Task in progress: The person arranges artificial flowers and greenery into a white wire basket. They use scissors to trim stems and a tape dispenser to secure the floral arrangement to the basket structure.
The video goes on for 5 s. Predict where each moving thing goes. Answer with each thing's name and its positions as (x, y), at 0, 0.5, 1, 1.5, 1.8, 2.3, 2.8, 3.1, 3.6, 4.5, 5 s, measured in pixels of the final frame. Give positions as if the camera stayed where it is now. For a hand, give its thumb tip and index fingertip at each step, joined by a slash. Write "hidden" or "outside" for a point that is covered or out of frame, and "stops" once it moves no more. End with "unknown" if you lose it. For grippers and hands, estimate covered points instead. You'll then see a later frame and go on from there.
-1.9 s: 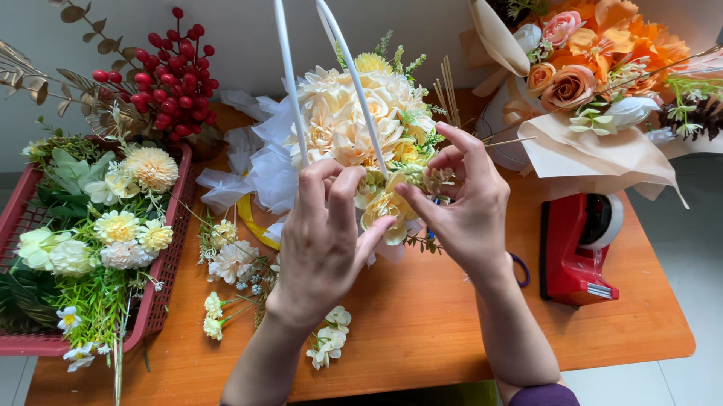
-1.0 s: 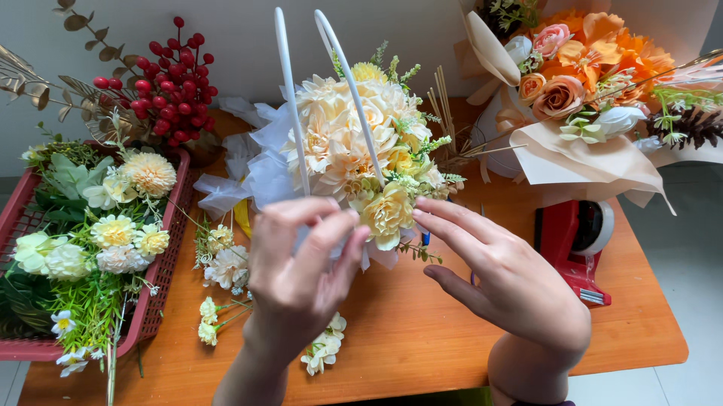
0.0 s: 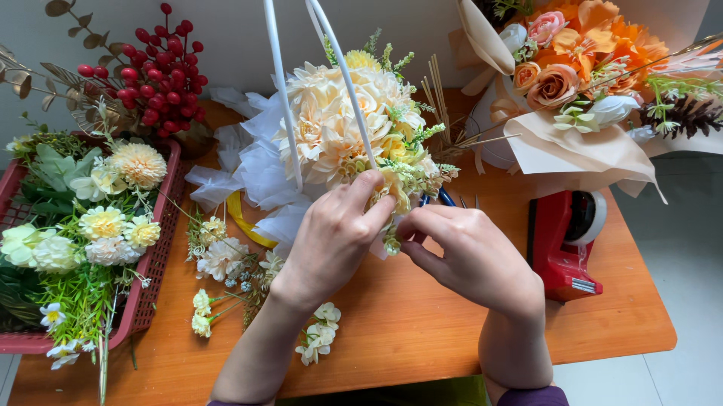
left hand: (373, 210)/(383, 207) (360, 228)/(366, 219) (365, 230)/(366, 203) (362, 227)/(362, 187) (366, 229)/(372, 182) (369, 226)/(385, 181) (365, 220)/(371, 171) (357, 236)/(366, 218) (360, 239)/(373, 193) (348, 214)/(340, 212) (351, 214)/(351, 214)
right hand: (403, 244)/(406, 243) (422, 214)/(408, 201) (397, 228)/(385, 204) (438, 244)/(441, 219) (427, 234)/(419, 190) (418, 246)/(402, 189) (427, 255)/(413, 191) (444, 252)/(432, 205) (425, 258)/(417, 212) (458, 178)/(453, 163) (472, 168)/(467, 150)

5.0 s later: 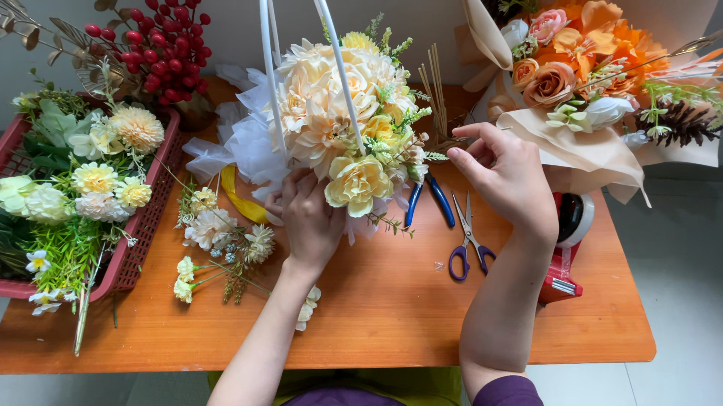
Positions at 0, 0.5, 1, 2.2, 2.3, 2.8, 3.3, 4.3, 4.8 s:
white-handled basket of cream flowers: (338, 117) (340, 114) (339, 116) (331, 116) (333, 113) stops
left hand: (335, 189)/(335, 190) (342, 175)/(335, 189) (342, 178)/(334, 196) (345, 171)/(336, 182) (338, 173)/(332, 181) (340, 170)/(336, 177) (344, 167)/(343, 169) (351, 171)/(314, 132) (330, 151)/(308, 121)
right hand: (456, 151)/(453, 134) (437, 158)/(433, 140) (443, 156)/(438, 138) (439, 158)/(433, 136) (438, 159)/(434, 136) (442, 160)/(438, 134) (439, 162)/(435, 137) (439, 170)/(433, 142) (444, 169)/(437, 138)

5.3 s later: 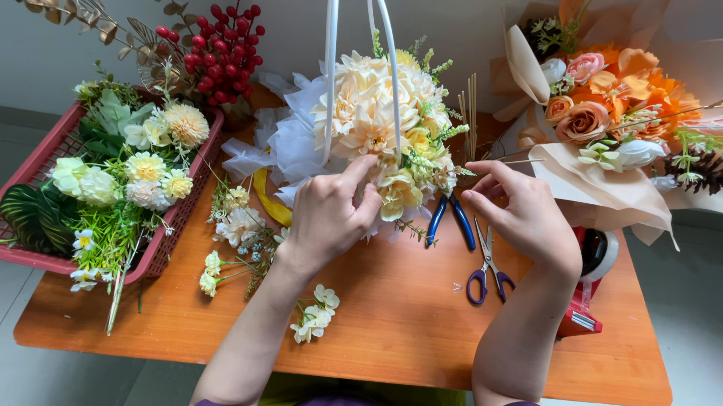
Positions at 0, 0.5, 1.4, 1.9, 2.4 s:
left hand: (368, 190)/(378, 163) (366, 186)/(387, 155) (348, 178)/(368, 132) (346, 179)/(350, 124) (371, 217)/(388, 192)
right hand: (472, 196)/(467, 168) (468, 197)/(464, 167) (460, 202)/(458, 175) (466, 199)/(465, 169) (451, 222)/(439, 190)

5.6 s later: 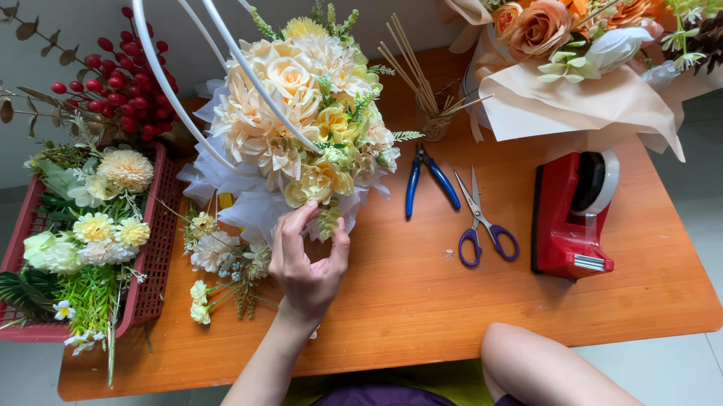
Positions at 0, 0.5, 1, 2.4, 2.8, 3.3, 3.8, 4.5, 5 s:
white-handled basket of cream flowers: (294, 117) (294, 117) (294, 117) (312, 116) (319, 113) (316, 117) (295, 116) (295, 120) (291, 120)
left hand: (332, 218)/(315, 203) (267, 268)/(233, 259) (152, 306)/(141, 300) (137, 268)/(137, 238) (34, 335)/(29, 334) (103, 337)/(90, 344) (115, 289)/(105, 291) (119, 168)/(116, 164) (122, 168)/(92, 154)

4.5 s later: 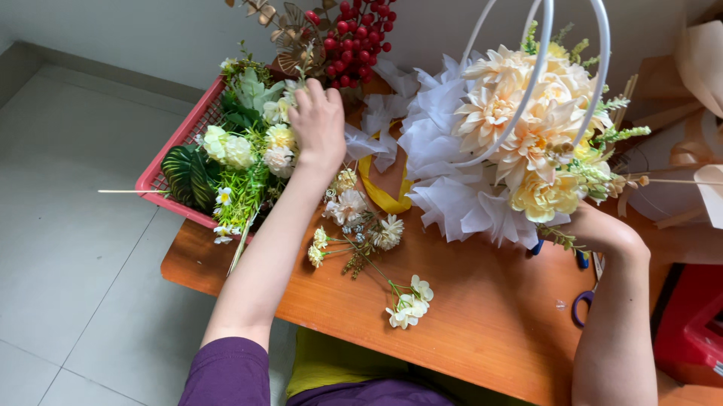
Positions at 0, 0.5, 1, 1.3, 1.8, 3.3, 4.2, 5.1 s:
white-handled basket of cream flowers: (524, 129) (527, 127) (528, 124) (539, 120) stops
cream pompom flower stem with white sprigs: hidden hidden (252, 25) (296, 82) (536, 223) (500, 150) (478, 116) (510, 151)
left hand: (325, 103)/(324, 98) (307, 102)/(290, 80) (239, 14)/(226, 13) (277, 67)/(278, 48) (519, 235)/(528, 186) (512, 180)/(509, 171) (504, 154)/(501, 152) (523, 178)/(510, 176)
right hand: (529, 231)/(522, 205) (550, 228)/(540, 223) (562, 228)/(582, 233) (579, 247)/(576, 231) (589, 239)/(587, 208) (533, 211)/(513, 212) (544, 225)/(537, 215) (562, 210)/(537, 207)

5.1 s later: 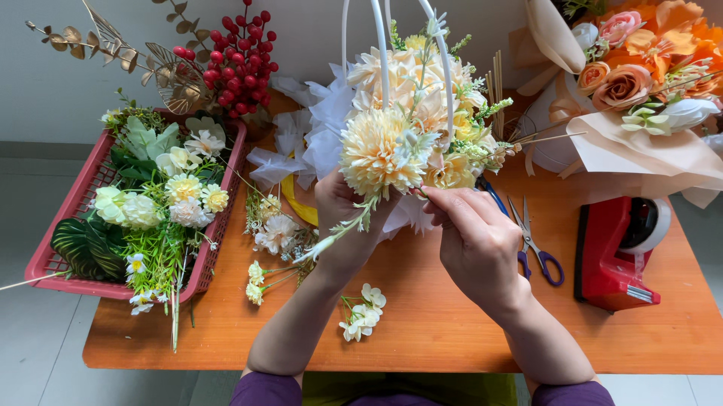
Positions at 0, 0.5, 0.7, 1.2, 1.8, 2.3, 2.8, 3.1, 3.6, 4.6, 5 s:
cream pompom flower stem with white sprigs: (382, 152) (390, 156) (392, 170) (413, 179) (373, 166) (389, 185) (421, 259) (427, 266) (414, 252) (413, 246) (406, 249)
gold butterfly on a long stick: (671, 85) (671, 85) (671, 85) (671, 85) (671, 85) (671, 85) (671, 85) (671, 85) (671, 85) (671, 85) (619, 120)
left hand: (402, 174)/(392, 174) (399, 178)/(395, 183) (398, 180)/(389, 196) (417, 189)/(401, 205) (383, 185)/(374, 181) (356, 199)/(380, 141) (447, 221)/(452, 226) (458, 243)/(463, 241) (429, 214)/(448, 212) (431, 208)/(443, 219) (429, 204)/(437, 198)
right hand: (444, 195)/(422, 199) (439, 195)/(423, 212) (445, 196)/(422, 216) (437, 196)/(427, 215) (420, 190)/(414, 215) (490, 171)/(482, 173) (501, 194)/(505, 185) (524, 174)/(531, 170) (562, 186)/(550, 167) (531, 145)/(522, 147) (583, 119)/(582, 115)

